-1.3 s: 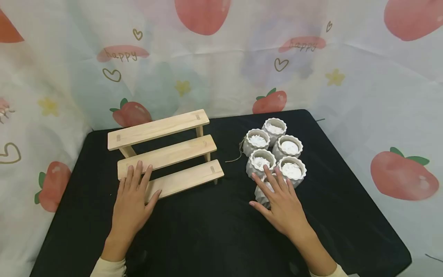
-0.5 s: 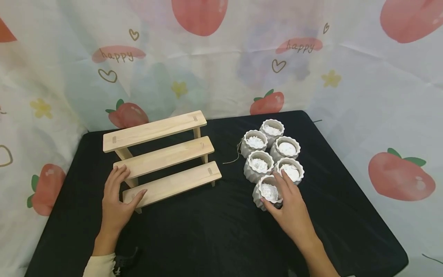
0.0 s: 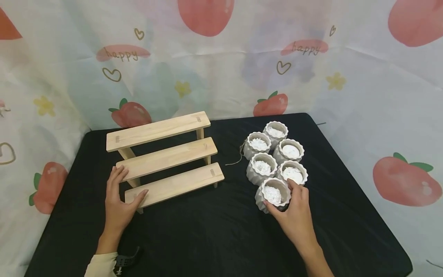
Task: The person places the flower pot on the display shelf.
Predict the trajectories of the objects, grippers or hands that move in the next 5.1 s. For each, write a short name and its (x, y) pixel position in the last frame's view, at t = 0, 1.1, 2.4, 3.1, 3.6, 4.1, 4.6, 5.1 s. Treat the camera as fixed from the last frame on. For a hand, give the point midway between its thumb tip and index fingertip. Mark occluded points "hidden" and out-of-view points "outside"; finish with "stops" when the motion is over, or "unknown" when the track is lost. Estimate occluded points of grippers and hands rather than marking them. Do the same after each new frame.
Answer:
white ribbed flower pot: (272, 196) (272, 196) (271, 199) (275, 190) (268, 179) (256, 170) (244, 157) (231, 143)
right hand: (283, 192) (281, 195) (278, 194) (283, 185) (276, 174) (265, 163) (253, 149) (240, 135)

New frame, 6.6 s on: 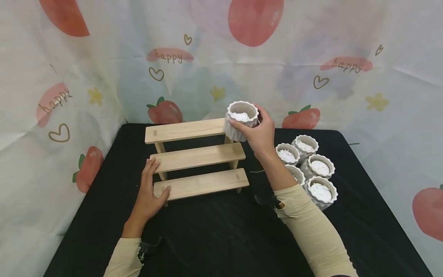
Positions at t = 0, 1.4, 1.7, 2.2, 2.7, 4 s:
white ribbed flower pot: (241, 121) (228, 112) stops
right hand: (248, 113) (235, 105) (235, 104) (235, 106) (235, 107) (255, 129)

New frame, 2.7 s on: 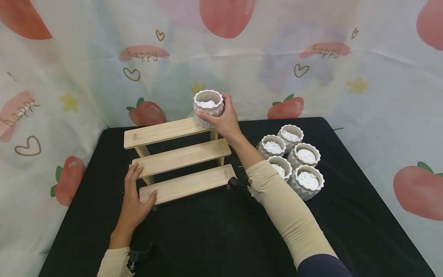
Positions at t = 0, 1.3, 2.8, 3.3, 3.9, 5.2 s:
right hand: (215, 103) (237, 124) (299, 164) (318, 175) stops

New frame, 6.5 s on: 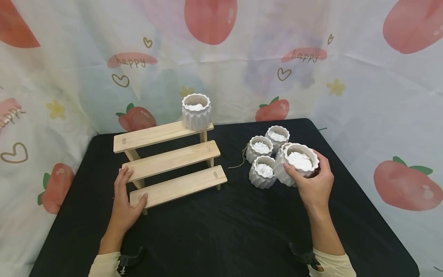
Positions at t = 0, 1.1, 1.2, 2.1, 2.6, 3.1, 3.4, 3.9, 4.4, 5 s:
white ribbed flower pot: (296, 164) (241, 155) (235, 156) (198, 148) (185, 141) (173, 134) (171, 131) (166, 128) (159, 125) (156, 121)
right hand: (303, 157) (247, 147) (242, 148) (205, 140) (191, 134) (179, 127) (177, 123) (171, 120) (165, 117) (163, 113)

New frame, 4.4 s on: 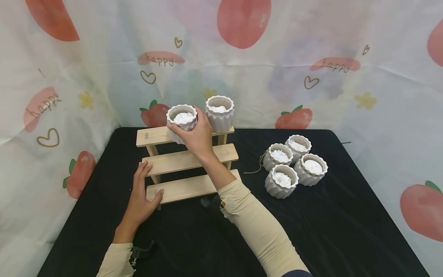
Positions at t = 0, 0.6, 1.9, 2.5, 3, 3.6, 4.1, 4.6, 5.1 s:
right hand: (189, 116) (186, 112) (188, 113) (194, 120) (203, 130) (228, 144) (276, 159) (293, 176) (291, 177)

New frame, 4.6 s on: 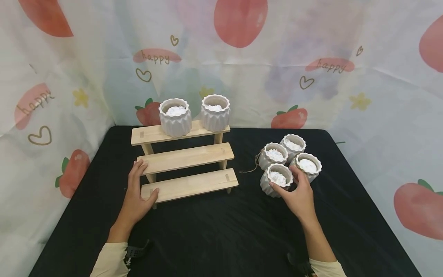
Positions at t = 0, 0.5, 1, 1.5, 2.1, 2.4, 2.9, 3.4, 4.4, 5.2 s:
white ribbed flower pot: (276, 180) (276, 180) (276, 180) (277, 180) (277, 180) (277, 180) (275, 178) (268, 167) (237, 152) (215, 150)
right hand: (288, 175) (286, 176) (285, 176) (284, 176) (284, 176) (284, 175) (283, 173) (277, 163) (244, 146) (222, 143)

